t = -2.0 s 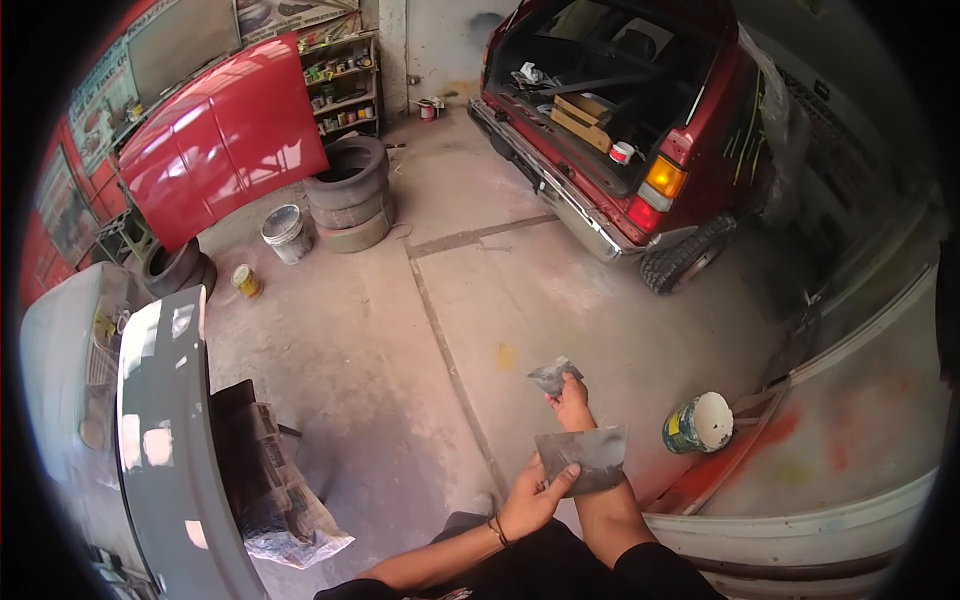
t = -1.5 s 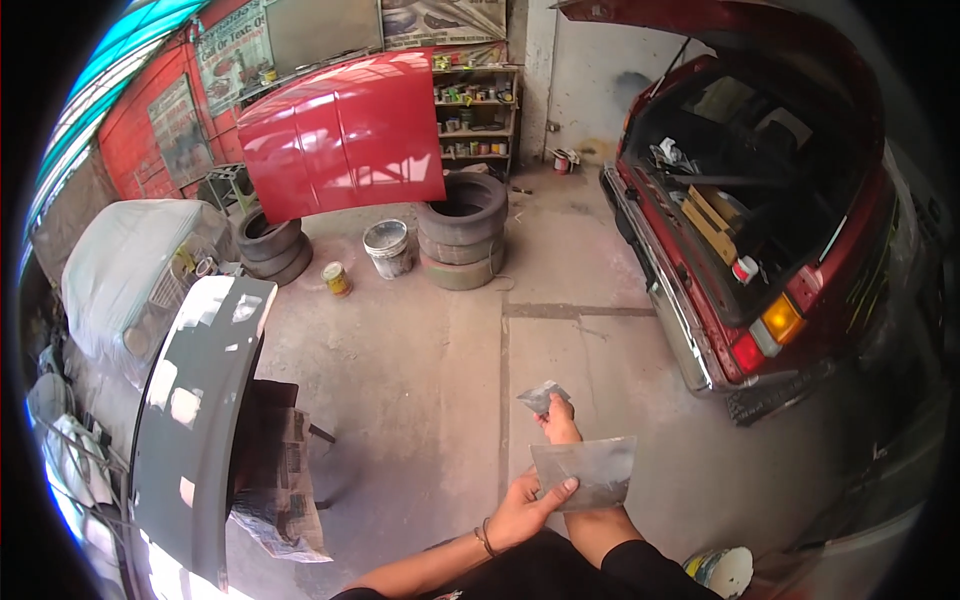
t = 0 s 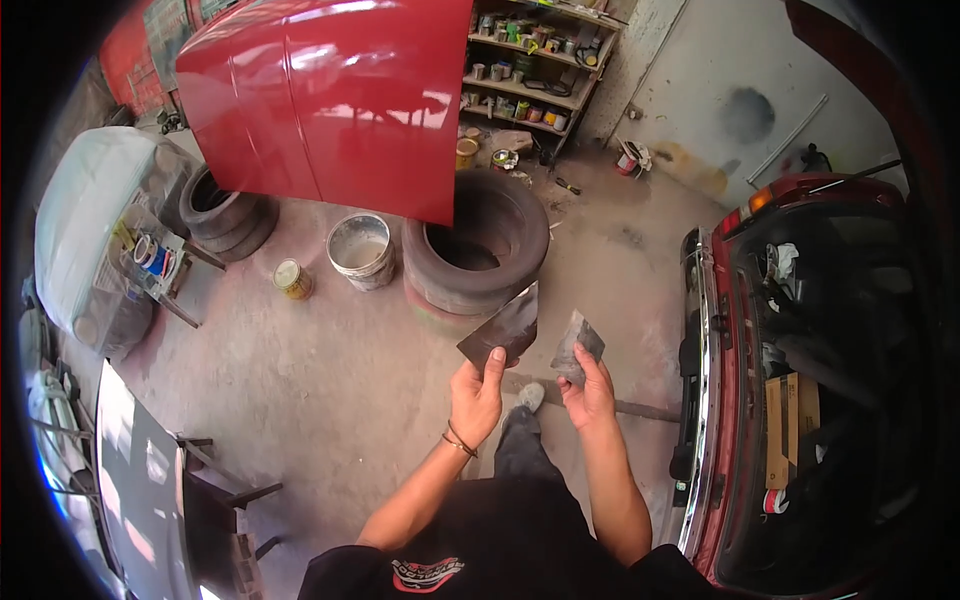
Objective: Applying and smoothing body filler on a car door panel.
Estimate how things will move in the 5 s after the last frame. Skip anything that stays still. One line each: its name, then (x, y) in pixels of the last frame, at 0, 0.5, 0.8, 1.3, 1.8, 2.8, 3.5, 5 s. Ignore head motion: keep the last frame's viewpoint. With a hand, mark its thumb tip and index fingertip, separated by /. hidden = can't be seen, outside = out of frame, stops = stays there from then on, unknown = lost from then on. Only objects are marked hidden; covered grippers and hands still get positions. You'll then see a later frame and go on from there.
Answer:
dark metal filler spreader: (501, 330) (597, 245) (634, 217) (628, 158) (615, 131) hidden (635, 79) (592, 56)
gray metal filler spreader: (578, 348) (626, 256) (662, 221) (658, 168) (632, 125) (630, 87) (637, 77) (609, 61)
left hand: (501, 349)/(511, 344) (608, 257)/(606, 238) (646, 224)/(642, 216) (637, 160)/(635, 163) (632, 133)/(628, 135) (631, 91)/(616, 104) (641, 83)/(629, 74) (600, 59)/(594, 55)
right hand: (581, 346)/(583, 340) (627, 251)/(627, 252) (661, 215)/(662, 214) (656, 164)/(657, 167) (629, 124)/(630, 125) (631, 84)/(620, 85) (636, 78)/(633, 76) (609, 56)/(606, 58)

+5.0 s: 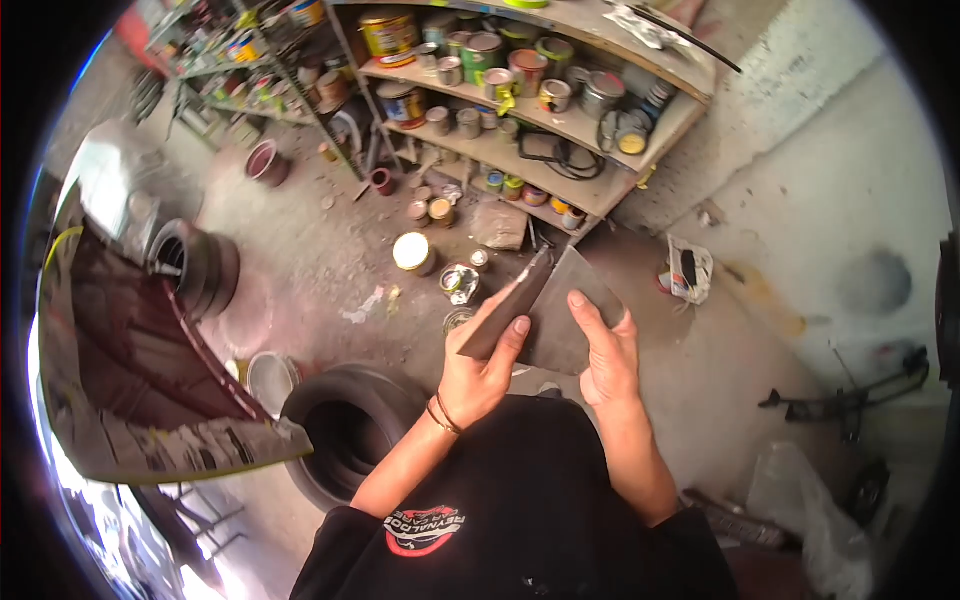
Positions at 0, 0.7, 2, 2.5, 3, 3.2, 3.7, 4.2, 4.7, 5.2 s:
dark metal filler spreader: (506, 306) (632, 361) (797, 464) (821, 417) (809, 419) (808, 433) (800, 464) (757, 448) (767, 436) (794, 419)
gray metal filler spreader: (570, 312) (680, 403) (799, 486) (819, 436) (808, 433) (801, 456) (798, 471) (763, 474) (761, 445) (762, 461)
left hand: (527, 323)/(525, 290) (640, 391)/(661, 351) (792, 470)/(800, 463) (828, 422)/(817, 433) (823, 415)/(795, 437) (818, 436)/(800, 448) (800, 462)/(797, 478) (759, 458)/(752, 460) (776, 435)/(760, 442) (792, 410)/(796, 425)
right hand: (576, 298)/(582, 278) (684, 386)/(684, 381) (804, 478)/(798, 480) (820, 427)/(817, 431) (809, 431)/(805, 434) (805, 460)/(800, 462) (800, 468)/(796, 471) (768, 473)/(762, 476) (767, 474)/(766, 461) (776, 463)/(760, 471)

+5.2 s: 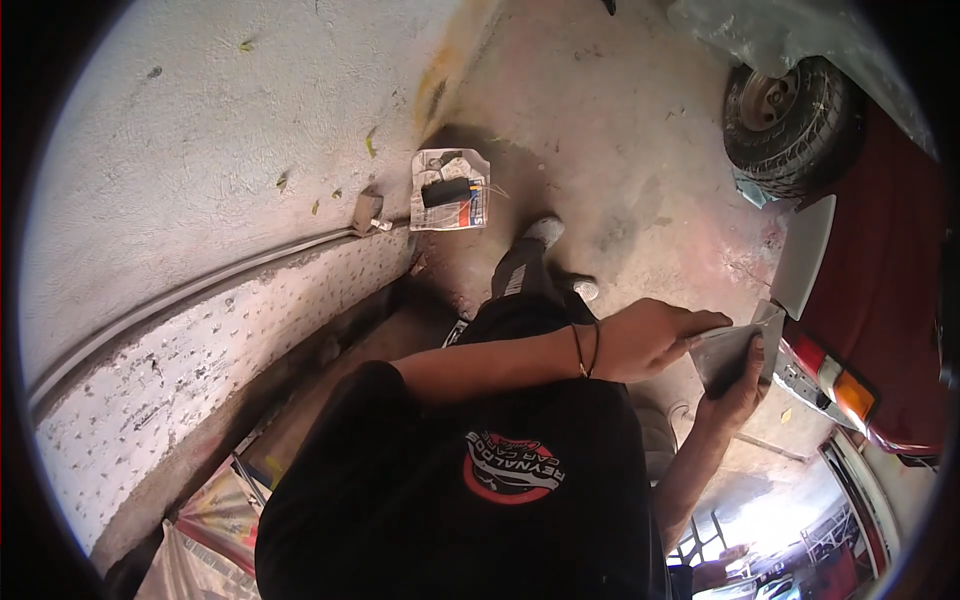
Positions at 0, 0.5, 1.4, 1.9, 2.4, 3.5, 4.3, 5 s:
dark metal filler spreader: (711, 337) (688, 360) (721, 333) (723, 339) (710, 357) (674, 458) (717, 468) (750, 470)
gray metal filler spreader: (741, 357) (731, 366) (729, 377) (729, 378) (730, 385) (683, 514) (656, 502) (716, 480)
left hand: (695, 347)/(724, 322) (686, 378)/(714, 337) (707, 368)/(750, 325) (707, 370)/(750, 326) (679, 392)/(720, 341) (715, 453)/(690, 451) (724, 468)/(723, 460) (756, 470)/(753, 464)
right hand: (758, 344)/(758, 330) (729, 353)/(741, 346) (757, 365)/(750, 350) (755, 365)/(750, 352) (736, 365)/(741, 357) (662, 514)/(692, 496) (656, 514)/(656, 508) (709, 490)/(708, 482)

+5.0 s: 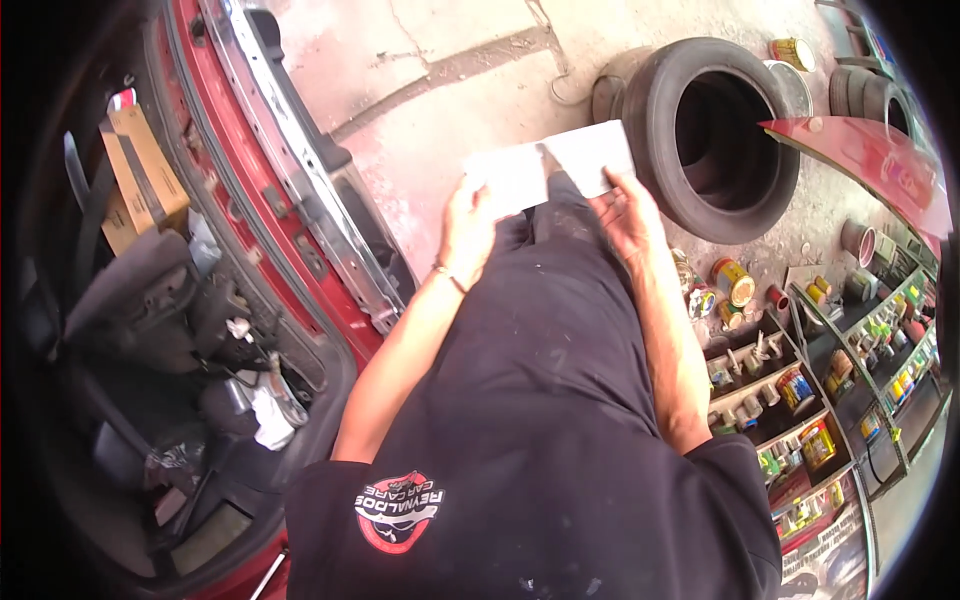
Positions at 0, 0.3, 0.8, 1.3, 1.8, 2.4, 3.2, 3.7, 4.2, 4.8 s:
dark metal filler spreader: (506, 180) (510, 87) (325, 149) (355, 52) outside outside hidden hidden hidden hidden
gray metal filler spreader: (590, 157) (542, 73) (330, 146) (359, 50) outside outside hidden hidden hidden hidden
left hand: (491, 184)/(493, 171) (488, 91)/(492, 83) (310, 154)/(309, 158) (336, 49)/(337, 62) outside outside unknown
right hand: (613, 169)/(605, 164) (551, 108)/(544, 113) (681, 135)/(671, 142) (780, 57)/(761, 55) unknown

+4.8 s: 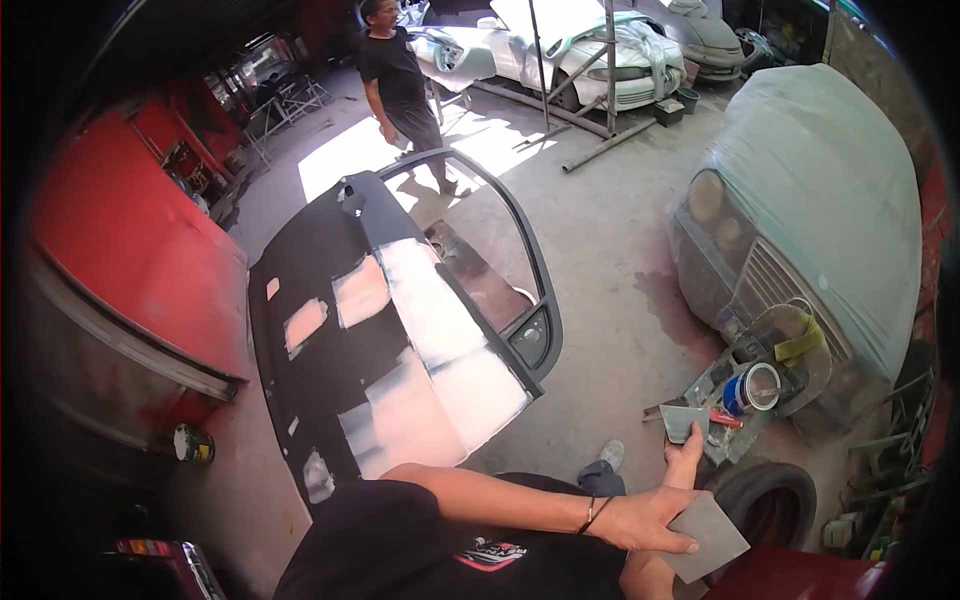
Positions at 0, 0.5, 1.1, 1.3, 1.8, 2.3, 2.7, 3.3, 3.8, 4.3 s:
dark metal filler spreader: (703, 535) (747, 388) (672, 160) (672, 144) (639, 130) (662, 105) (674, 99) (644, 64) (630, 45) (666, 58)
gray metal filler spreader: (686, 423) (672, 343) (711, 192) (699, 155) (653, 112) (673, 95) (691, 93) (666, 66) (646, 47) (675, 53)
left hand: (691, 547)/(706, 525) (744, 395)/(740, 378) (670, 156)/(673, 160) (680, 149)/(673, 146) (652, 131)/(649, 133) (667, 105)/(661, 107) (678, 94)/(680, 106) (646, 65)/(648, 64) (633, 47)/(630, 43) (671, 60)/(674, 62)
right hand: (696, 418)/(689, 413) (681, 334)/(676, 335) (712, 183)/(713, 185) (697, 146)/(699, 149) (651, 112)/(651, 115) (668, 93)/(666, 94) (690, 90)/(687, 91) (664, 63)/(668, 67) (642, 45)/(645, 47) (672, 52)/(675, 53)

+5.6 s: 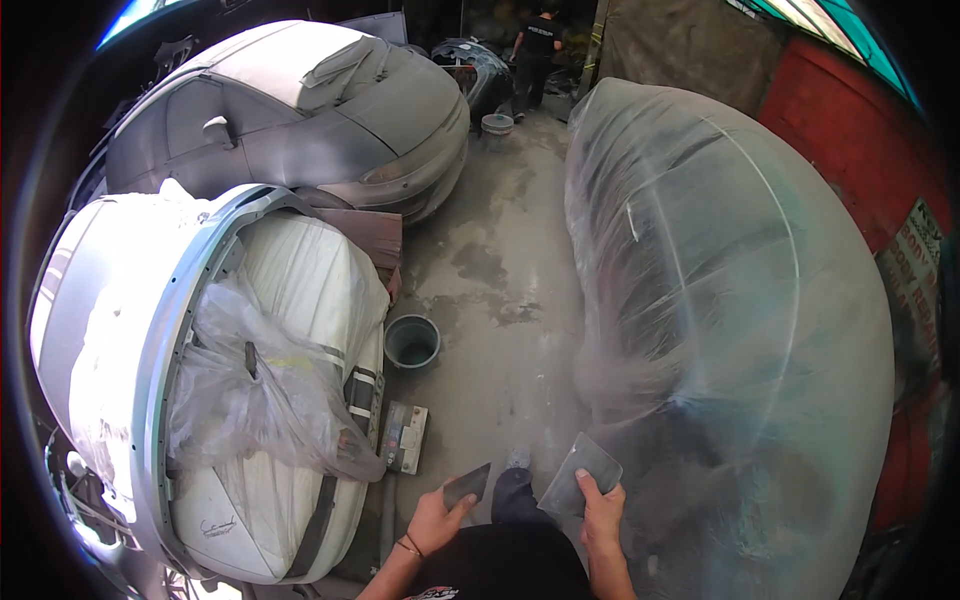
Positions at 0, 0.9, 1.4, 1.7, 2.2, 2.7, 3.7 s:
dark metal filler spreader: (466, 486) (520, 247) (541, 182) (574, 206) (580, 171) (572, 140) (570, 83)
gray metal filler spreader: (581, 475) (546, 253) (556, 187) (587, 210) (590, 175) (583, 142) (577, 84)
right hand: (578, 472)/(581, 463) (543, 247)/(539, 248) (556, 180)/(558, 186) (584, 203)/(589, 209) (589, 170)/(592, 176) (583, 139)/(584, 143) (577, 81)/(578, 83)

